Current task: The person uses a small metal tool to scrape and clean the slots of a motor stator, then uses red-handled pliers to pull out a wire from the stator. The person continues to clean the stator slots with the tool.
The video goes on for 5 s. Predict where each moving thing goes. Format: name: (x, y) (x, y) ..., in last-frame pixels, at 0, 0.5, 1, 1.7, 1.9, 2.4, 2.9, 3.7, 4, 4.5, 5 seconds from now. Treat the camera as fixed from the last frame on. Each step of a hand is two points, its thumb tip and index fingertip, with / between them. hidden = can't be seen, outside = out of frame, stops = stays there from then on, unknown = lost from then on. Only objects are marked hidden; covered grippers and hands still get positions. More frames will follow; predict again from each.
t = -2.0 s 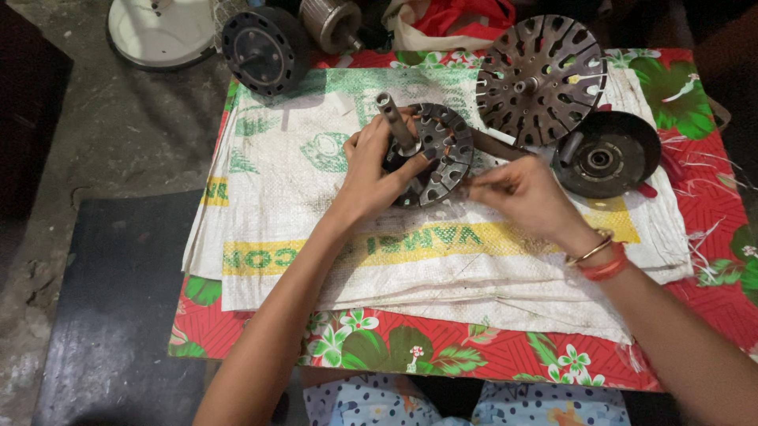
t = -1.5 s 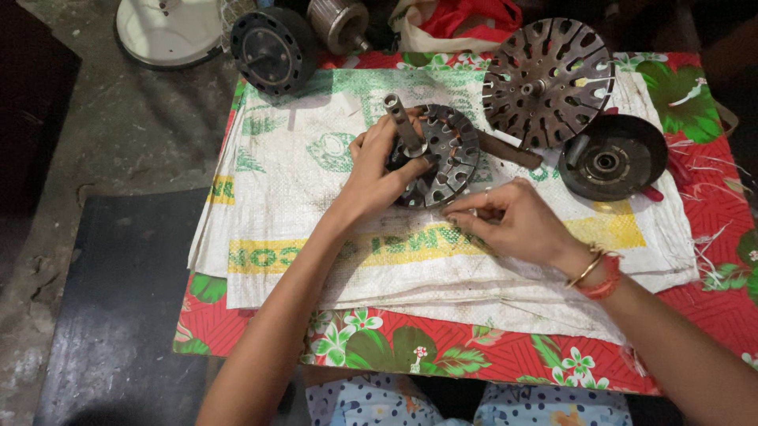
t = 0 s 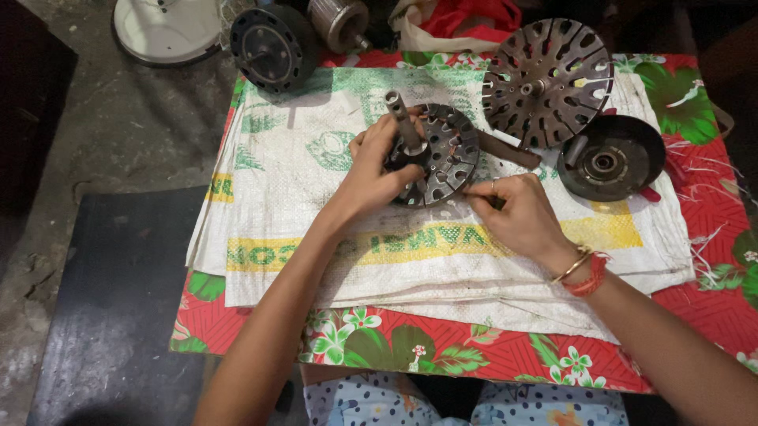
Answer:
left hand: (417, 178)/(418, 130) (422, 171)/(415, 134) (411, 164)/(415, 119) (419, 169)/(421, 113) (421, 167)/(424, 126) (420, 162)/(417, 127) (415, 157)/(407, 121) (414, 158)/(402, 120) (417, 156)/(398, 115) (443, 174)/(420, 127) (436, 182)/(419, 128)
right hand: (474, 198)/(467, 191) (456, 205)/(456, 203) (476, 202)/(468, 190) (458, 171)/(459, 165) (457, 175)/(462, 166) (472, 164)/(465, 155) (465, 196)/(458, 212) (510, 174)/(464, 164) (493, 195)/(454, 169) (480, 229)/(443, 208) (489, 223)/(452, 206)

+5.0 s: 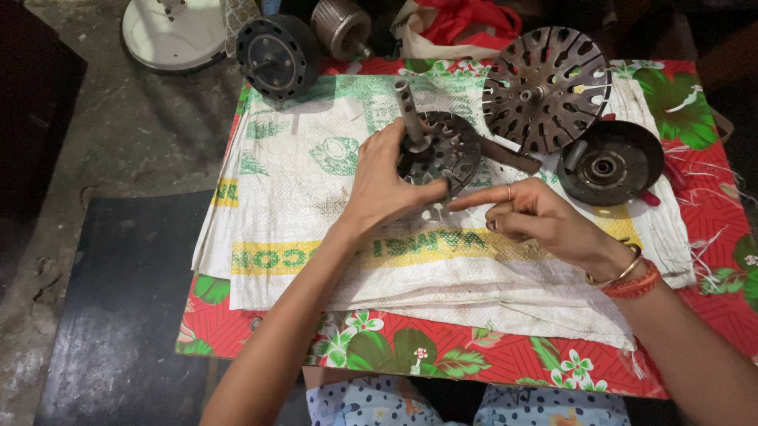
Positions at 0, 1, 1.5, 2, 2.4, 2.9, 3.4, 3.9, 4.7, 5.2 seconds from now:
left hand: (438, 186)/(422, 132) (435, 176)/(419, 130) (435, 175)/(419, 129) (433, 176)/(417, 132) (434, 174)/(416, 130) (443, 172)/(420, 129) stops
right hand: (491, 226)/(454, 209) (493, 194)/(488, 194) (474, 212)/(471, 213) (477, 208)/(477, 202) (483, 183)/(484, 177) (493, 161)/(488, 163) (495, 168)/(481, 164) (507, 164)/(492, 174) (505, 165)/(482, 159) (512, 168)/(492, 163)

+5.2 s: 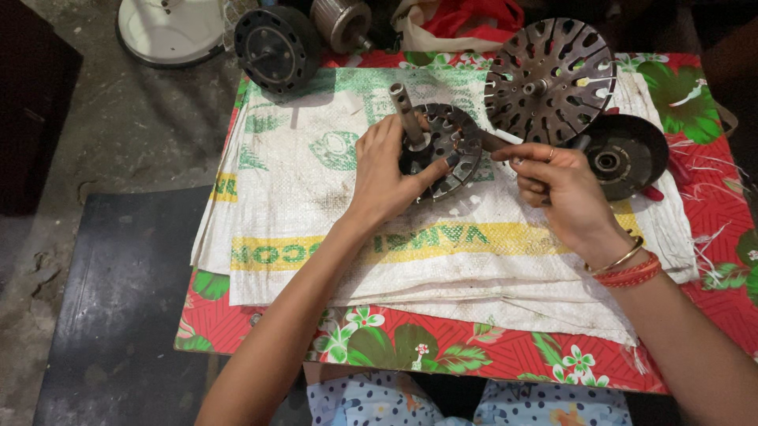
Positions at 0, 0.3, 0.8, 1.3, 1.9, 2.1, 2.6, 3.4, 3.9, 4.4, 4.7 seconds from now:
right hand: (517, 165)/(496, 160) (520, 167)/(500, 162) (518, 169)/(492, 162) (517, 169)/(488, 156) (516, 174)/(488, 163) (520, 178)/(492, 164) (524, 175)/(487, 168) (500, 158)/(490, 153) (498, 155)/(495, 143) (502, 167)/(494, 160) (501, 161)/(489, 160)

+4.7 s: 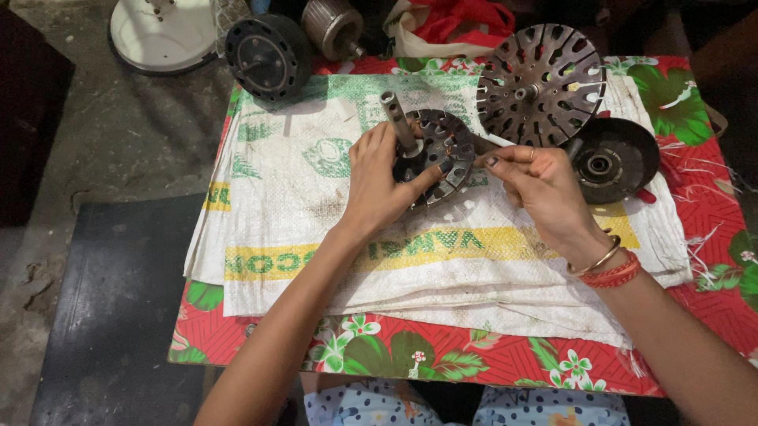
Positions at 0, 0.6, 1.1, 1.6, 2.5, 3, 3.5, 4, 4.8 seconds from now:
right hand: (493, 165)/(481, 164) (485, 173)/(465, 163) (470, 187)/(445, 158) (465, 201)/(440, 164) (514, 157)/(506, 167) (512, 161)/(483, 155) (488, 176)/(464, 158) (481, 180)/(457, 158) (460, 200)/(436, 159)

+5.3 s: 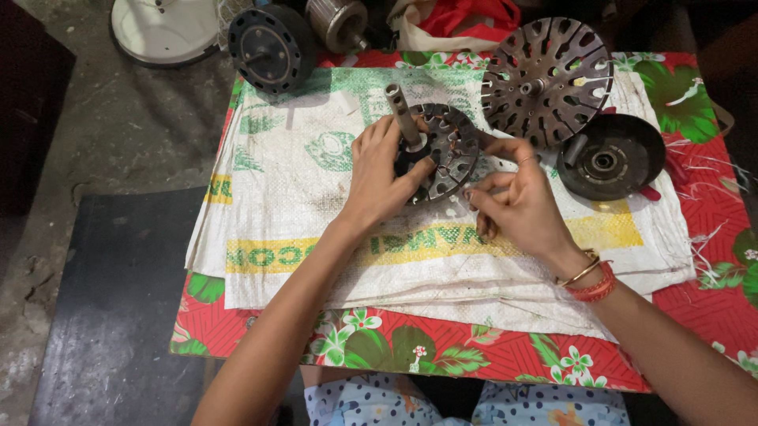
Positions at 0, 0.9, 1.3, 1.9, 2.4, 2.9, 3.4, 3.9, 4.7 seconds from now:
left hand: (429, 168)/(419, 127) (442, 176)/(424, 132) stops
right hand: (473, 193)/(488, 153) (512, 159)/(496, 170) (509, 167)/(487, 162) (470, 191)/(451, 149) (466, 197)/(443, 160) (491, 189)/(489, 178) (562, 146)/(521, 165) (550, 149)/(512, 153) (503, 195)/(467, 155)

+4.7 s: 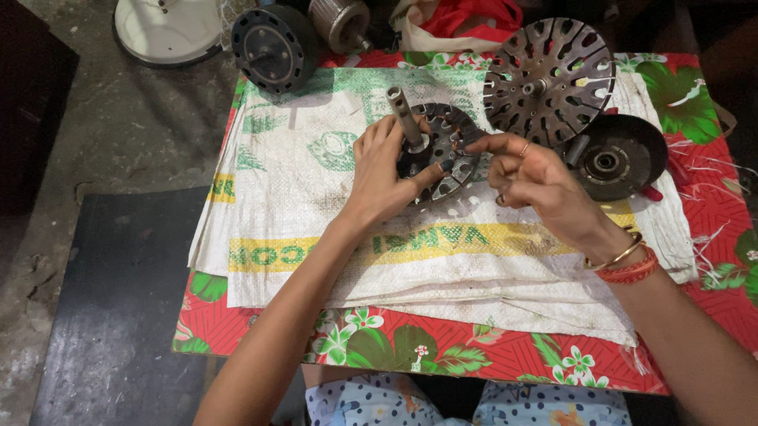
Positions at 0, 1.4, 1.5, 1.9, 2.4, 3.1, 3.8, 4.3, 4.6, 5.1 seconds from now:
right hand: (505, 193)/(469, 153) (481, 202)/(476, 199) (489, 201)/(481, 198) (476, 211)/(473, 210) (476, 205)/(474, 200) (541, 147)/(551, 166) (546, 147)/(530, 151) (512, 170)/(486, 150) (492, 189)/(464, 155) (483, 203)/(452, 144)

